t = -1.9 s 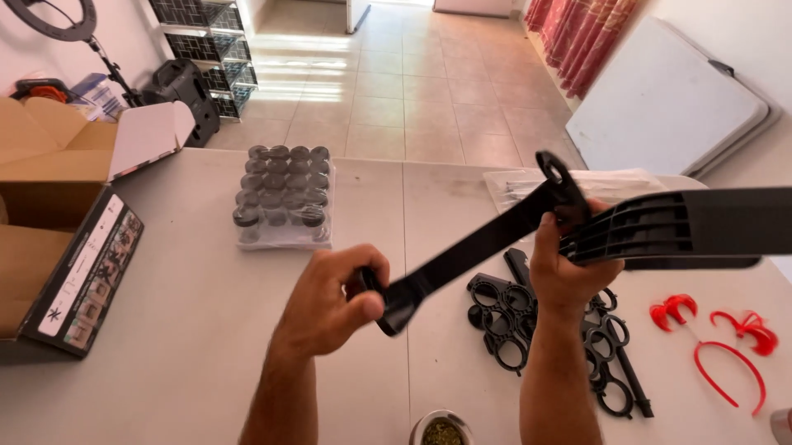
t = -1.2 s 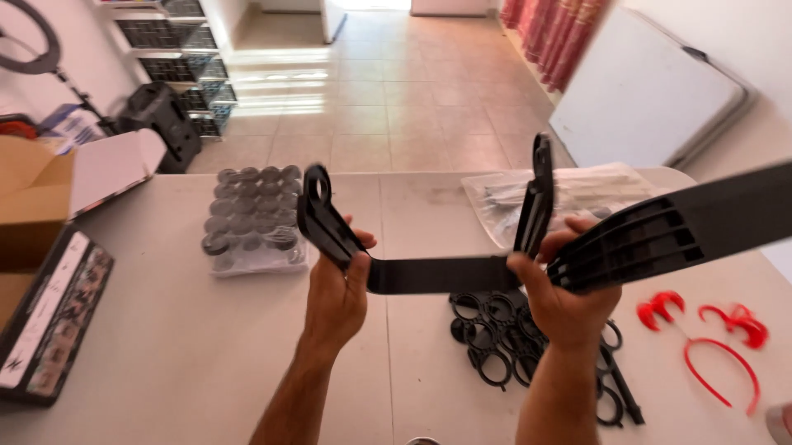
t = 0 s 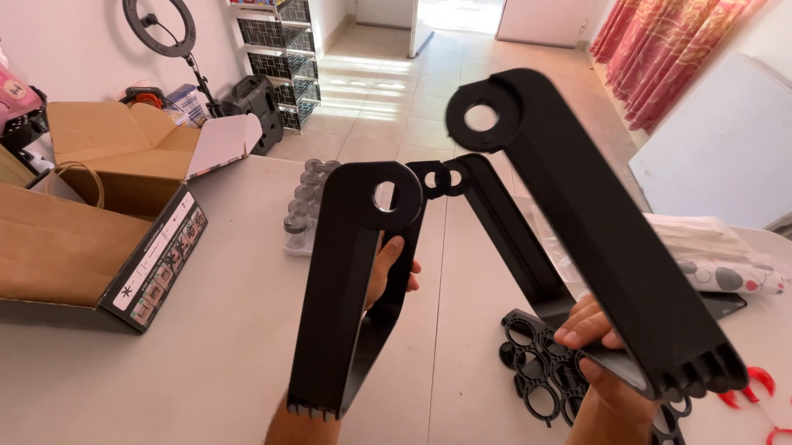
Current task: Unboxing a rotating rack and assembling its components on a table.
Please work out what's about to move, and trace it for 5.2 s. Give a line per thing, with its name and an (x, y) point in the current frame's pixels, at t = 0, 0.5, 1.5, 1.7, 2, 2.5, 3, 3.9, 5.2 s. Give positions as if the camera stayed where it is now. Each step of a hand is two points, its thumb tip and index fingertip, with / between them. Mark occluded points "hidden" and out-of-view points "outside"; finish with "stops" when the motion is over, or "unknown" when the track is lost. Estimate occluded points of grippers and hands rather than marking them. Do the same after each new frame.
black U-shaped bracket: (371, 334) (370, 313) (363, 332) (369, 338) (369, 340) (364, 339) (358, 337) (365, 340) (366, 348)
black U-shaped bracket: (606, 346) (594, 341) (581, 328) (574, 334) (528, 310) (490, 313) (459, 309) (439, 325) (436, 320)
left hand: (398, 236)/(413, 263) (398, 232)/(411, 256) (381, 236)/(391, 241) (383, 241)/(391, 247) (385, 242)/(391, 250) (373, 236)/(379, 246) (367, 239)/(374, 248) (382, 250)/(388, 254) (394, 284)/(400, 279)
right hand: (585, 362)/(606, 339) (586, 357)/(587, 337) (604, 331)/(601, 290) (634, 318)/(596, 277) (586, 358)/(603, 271) (502, 347)/(504, 316) (471, 372)/(472, 359) (437, 381)/(435, 379) (424, 372)/(431, 346)

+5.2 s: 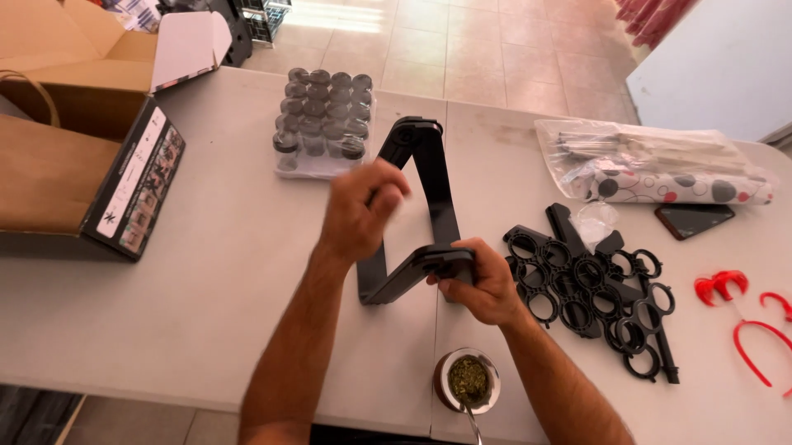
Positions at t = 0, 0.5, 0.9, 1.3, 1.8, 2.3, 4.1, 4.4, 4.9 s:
black U-shaped bracket: (372, 262) (365, 224) (364, 220) (352, 218) (357, 232) (359, 220) (385, 217) stops
black U-shaped bracket: (444, 232) (440, 226) (424, 252) (420, 259) (442, 235) (441, 240) (455, 271) (448, 285) (459, 281)
black axle rod: (660, 334) (660, 334) (660, 334) (660, 334) (660, 334) (660, 334) (771, 239) (520, 233) (678, 177)
left hand: (404, 193)/(408, 190) (402, 280)/(390, 261) (381, 254)/(373, 248) (337, 251)/(331, 247) (381, 272)/(358, 264) (392, 267)/(380, 250) (392, 263)/(383, 243) stops
right hand: (433, 282)/(439, 258) (435, 281)/(441, 255) (450, 270)/(467, 251) (459, 281)/(477, 259) (420, 285)/(429, 267) (421, 297)/(423, 255) (730, 282)/(728, 263) (567, 190)/(565, 186) (627, 213)/(631, 205)

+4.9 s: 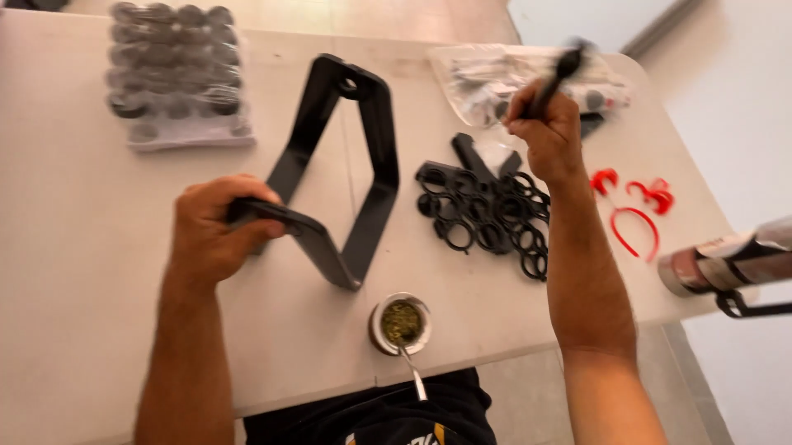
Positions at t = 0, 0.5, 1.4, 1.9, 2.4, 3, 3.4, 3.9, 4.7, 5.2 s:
black U-shaped bracket: (282, 179) (291, 187) (293, 182) (293, 182) (293, 182) (279, 174) (293, 145) (320, 130) (381, 131) (381, 131)
black U-shaped bracket: (370, 229) (375, 231) (378, 219) (378, 219) (378, 219) (378, 219) (385, 159) (401, 143) (351, 77) (351, 77)
black axle rod: (551, 84) (565, 218) (589, 260) stops
black six-ring jar holder: (464, 208) (464, 208) (464, 208) (462, 214) (462, 247) (475, 280) (471, 277) (489, 290) stops
pair of black star-shaped plates: (483, 177) (483, 177) (483, 177) (483, 177) (483, 177) (483, 177) (483, 177) (486, 181) (557, 150) (514, 99)
left hand: (287, 227)/(274, 202) (280, 230)/(263, 200) (234, 309)/(186, 277) (248, 349)/(229, 327) (322, 329)/(312, 321) (318, 269)/(295, 240) (346, 224)/(329, 207) (355, 211)/(345, 190) (379, 195)/(373, 166) (482, 187)/(469, 178)
right hand: (514, 129)/(515, 120) (565, 241)/(567, 240) (504, 246)/(514, 226) (451, 227)/(470, 211) (467, 267)/(469, 249) (483, 299)/(483, 281) (483, 295)/(480, 282) (479, 226)/(492, 201) (556, 214)/(578, 181) (487, 244)/(489, 127)

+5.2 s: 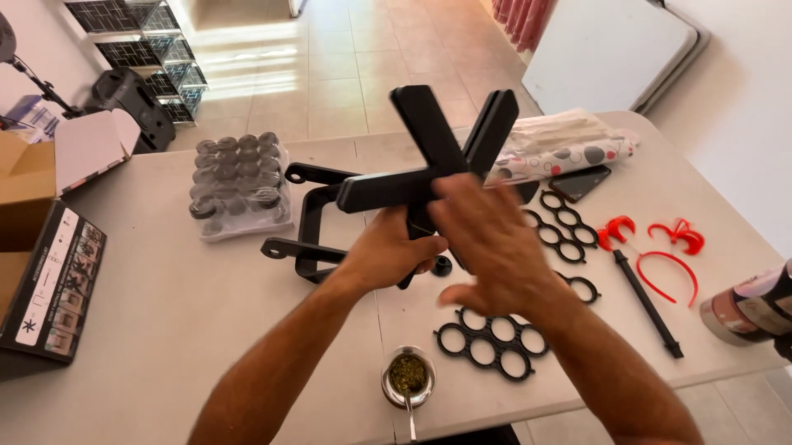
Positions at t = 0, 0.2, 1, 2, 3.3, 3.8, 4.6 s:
pair of black star-shaped plates: (452, 179) (456, 194) (398, 210) (402, 306) (412, 202) (398, 196) (392, 203)
thin yellow rubber band: hidden hidden (430, 192) (415, 269) (366, 161) (377, 139) (373, 149)
left hand: (442, 248)/(436, 241) (445, 254)/(443, 248) (395, 247)/(383, 250) (378, 286)/(399, 276) (359, 179)/(315, 159) (362, 152)/(357, 150) (346, 156)/(325, 108)
right hand: (440, 294)/(429, 203) (412, 274)/(381, 174) (434, 192)/(435, 188) (440, 304)/(450, 313) (460, 235)/(465, 206) (426, 242)/(442, 220) (423, 250)/(435, 226)

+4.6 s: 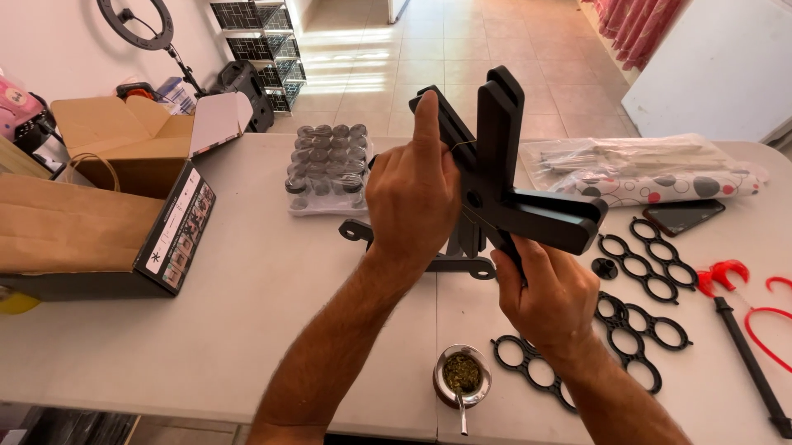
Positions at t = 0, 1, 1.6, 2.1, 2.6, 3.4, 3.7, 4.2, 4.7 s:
pair of black star-shaped plates: (474, 198) (474, 204) (474, 205) (473, 207) (473, 208) (478, 218) (470, 224) (465, 234) (468, 233)
thin yellow rubber band: (463, 145) (458, 153) (455, 156) (452, 160) (453, 161) hidden hidden hidden hidden
left hand: (438, 147)/(430, 98) (440, 154)/(420, 99) (440, 166)/(424, 107) (435, 160)/(427, 101) (439, 172)/(413, 112) (441, 178)/(440, 178) (443, 186)/(432, 195) (434, 203)/(432, 200) (436, 207)/(433, 212)
right hand: (497, 249)/(513, 228) (496, 254)/(510, 231) (496, 254)/(510, 232) (490, 257)/(498, 245) (496, 255)/(508, 245) (505, 261)/(521, 259) (504, 264)/(519, 264) (500, 270)/(518, 273) (507, 270)/(524, 271)

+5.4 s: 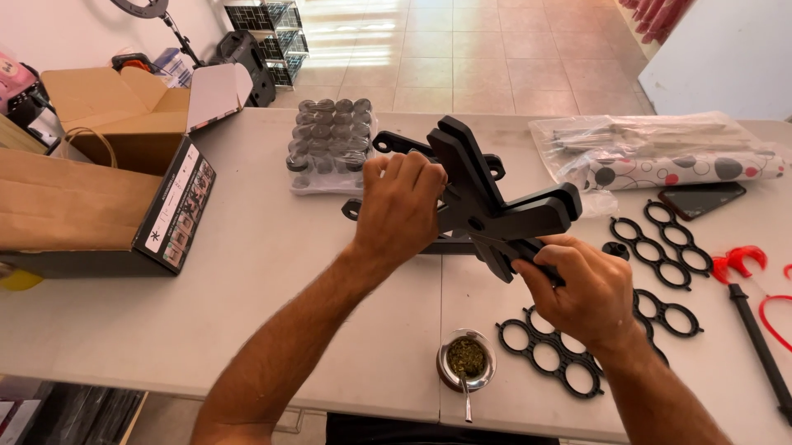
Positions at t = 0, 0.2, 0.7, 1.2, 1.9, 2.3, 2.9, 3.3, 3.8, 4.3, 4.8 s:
pair of black star-shaped plates: (478, 221) (487, 236) (516, 277) (522, 301) (532, 311) (543, 276) (572, 103) (559, 103) (498, 149) (467, 161) (435, 172)
thin yellow rubber band: hidden (482, 250) (466, 275) (467, 309) (460, 335) (435, 310) (478, 154) (568, 164) (544, 186) (525, 215) hidden
left hand: (435, 185)/(437, 182) (430, 191)/(470, 195) (453, 260)/(473, 256) (457, 282)/(471, 287) (427, 315)/(429, 318) (385, 299)/(390, 307) (383, 167)/(398, 176) (506, 250)/(513, 246) (501, 207)/(493, 191) (476, 190)/(464, 233) (448, 200)/(441, 235)
right hand: (519, 259)/(542, 263) (540, 266)/(563, 250) (582, 274)/(610, 254) (587, 289)/(618, 262) (598, 285)/(626, 256) (609, 259)/(635, 238) (606, 163)/(627, 165) (581, 168)/(604, 165) (543, 196)/(563, 172) (535, 197)/(537, 201) (537, 233)/(539, 228)

